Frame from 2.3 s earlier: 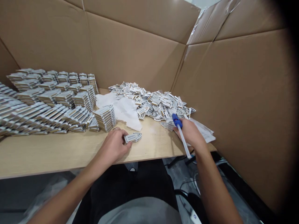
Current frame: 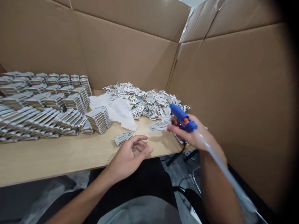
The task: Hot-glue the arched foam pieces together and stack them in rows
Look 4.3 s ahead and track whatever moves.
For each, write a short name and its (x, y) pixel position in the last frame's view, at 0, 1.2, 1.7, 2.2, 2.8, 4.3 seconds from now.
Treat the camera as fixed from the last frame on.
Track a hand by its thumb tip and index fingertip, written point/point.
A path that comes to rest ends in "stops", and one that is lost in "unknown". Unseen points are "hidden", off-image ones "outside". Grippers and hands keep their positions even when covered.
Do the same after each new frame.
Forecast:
blue hot glue gun: (183, 118) (154, 129) (152, 130) (151, 130) (153, 127) (151, 129)
arched foam window piece: (177, 134) (135, 138) (133, 137) (132, 136) (126, 136) (133, 138)
left hand: (153, 146)/(150, 141) (143, 137)/(139, 137) (143, 141)/(141, 135) (143, 140)/(140, 136) (143, 139)/(135, 131) (145, 142)/(142, 134)
right hand: (168, 128)/(173, 125) (155, 136)/(155, 133) (152, 140)/(152, 135) (152, 138)/(152, 136) (139, 138)/(147, 135) (145, 142)/(145, 134)

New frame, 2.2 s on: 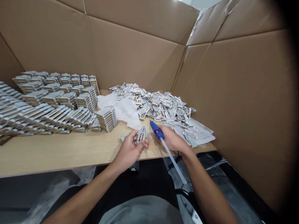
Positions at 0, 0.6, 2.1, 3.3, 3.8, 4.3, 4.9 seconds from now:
blue hot glue gun: (156, 131) (159, 127) (157, 129) (158, 135) (157, 137) (155, 140) (158, 140)
left hand: (149, 139)/(146, 136) (149, 138)/(141, 131) (151, 142)/(147, 134) (148, 135)/(138, 134) stops
right hand: (157, 139)/(157, 136) (145, 137)/(152, 135) (151, 142)/(151, 134) (152, 143)/(156, 145) (148, 146)/(159, 146) (147, 147)/(158, 147) (157, 146)/(159, 147)

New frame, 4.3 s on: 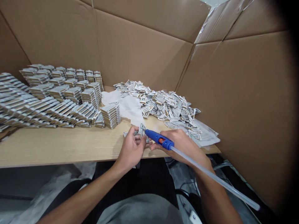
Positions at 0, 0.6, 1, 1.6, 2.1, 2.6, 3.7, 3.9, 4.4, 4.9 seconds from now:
blue hot glue gun: (159, 139) (163, 138) (182, 129) (166, 133) (166, 133) (164, 136) (175, 120) (173, 120) stops
short stack of arched foam pieces: (127, 134) (127, 134) (127, 134) (127, 134) (127, 134) (127, 134) (127, 134) (127, 134) (134, 132) (134, 133)
arched foam window piece: (143, 133) (145, 133) (149, 134) (145, 138) (144, 138) (144, 137) (156, 132) (154, 132) (136, 130) (135, 131)
left hand: (153, 133)/(143, 133) (152, 136)/(142, 132) (150, 132)/(147, 135) (149, 133)/(146, 136) (149, 132)/(145, 136) (150, 131)/(145, 135) (154, 138)/(151, 125) (151, 136)/(150, 129) (135, 132)/(132, 129) (132, 136)/(129, 130)
right hand: (151, 145)/(162, 146) (161, 144)/(164, 146) (170, 135)/(178, 136) (160, 141)/(168, 144) (157, 141)/(167, 144) (154, 144)/(168, 145) (160, 125)/(168, 135) (159, 124)/(164, 134) (159, 127)/(165, 129) (162, 125)/(167, 128)

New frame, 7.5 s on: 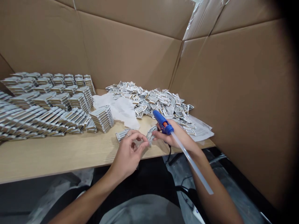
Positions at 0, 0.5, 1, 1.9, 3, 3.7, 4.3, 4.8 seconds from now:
blue hot glue gun: (163, 123) (165, 127) (161, 126) (159, 125) (160, 132) (160, 133) (156, 138) (171, 130)
arched foam window piece: (151, 135) (142, 134) (145, 134) (143, 135) (133, 133) (133, 133) (131, 132) (128, 126)
left hand: (148, 141)/(147, 144) (149, 136)/(146, 138) (150, 141)/(143, 133) (148, 138)/(143, 135) (143, 133)/(135, 132) (141, 134)/(135, 132) (140, 133)/(133, 131) (133, 124)/(132, 125)
right hand: (152, 133)/(160, 131) (149, 136)/(153, 135) (153, 134)/(157, 132) (146, 132)/(154, 129) (150, 141)/(158, 145) (150, 143)/(160, 149) (142, 156)/(156, 147) (161, 142)/(165, 142)

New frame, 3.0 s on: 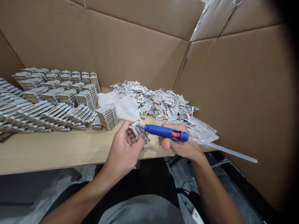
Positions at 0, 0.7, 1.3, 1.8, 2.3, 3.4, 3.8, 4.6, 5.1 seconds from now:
blue hot glue gun: (166, 133) (165, 134) (163, 138) (178, 131) (169, 135) (168, 137) (165, 140) (175, 126) (171, 120)
arched foam window piece: (139, 132) (138, 132) (137, 131) (135, 125) (137, 128) (136, 128) (134, 128) (146, 134) (142, 128)
left hand: (149, 133)/(141, 131) (147, 133)/(141, 131) (146, 132)/(139, 130) (140, 123)/(138, 124) (141, 125)/(139, 131) (140, 126)/(134, 135) (138, 127)/(134, 134) (150, 135)/(148, 142) (140, 131)/(140, 125)
right hand: (156, 141)/(163, 145) (155, 143)/(165, 149) (148, 155)/(161, 147) (169, 142)/(170, 142) (161, 149)/(165, 146) (157, 149)/(167, 151) (150, 151)/(165, 152) (153, 130)/(155, 127) (152, 121)/(157, 127)

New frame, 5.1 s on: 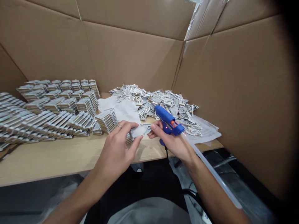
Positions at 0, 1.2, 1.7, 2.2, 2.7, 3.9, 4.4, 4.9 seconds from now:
blue hot glue gun: (169, 121) (174, 118) (174, 118) (175, 118) (168, 119) (179, 116) (185, 120) (191, 124)
arched foam window piece: (141, 131) (130, 133) stops
left hand: (139, 134)/(139, 128) (130, 138)/(127, 133) (130, 138)/(127, 136) (130, 137)/(127, 135) (126, 142)/(126, 137) (128, 142)/(122, 126) (132, 143)/(128, 126) (136, 142)/(131, 128)
right hand: (150, 123)/(155, 129) (156, 121)/(160, 125) (155, 121)/(159, 126) (156, 121)/(160, 126) (160, 125)/(163, 126) (176, 123)/(174, 123) unknown

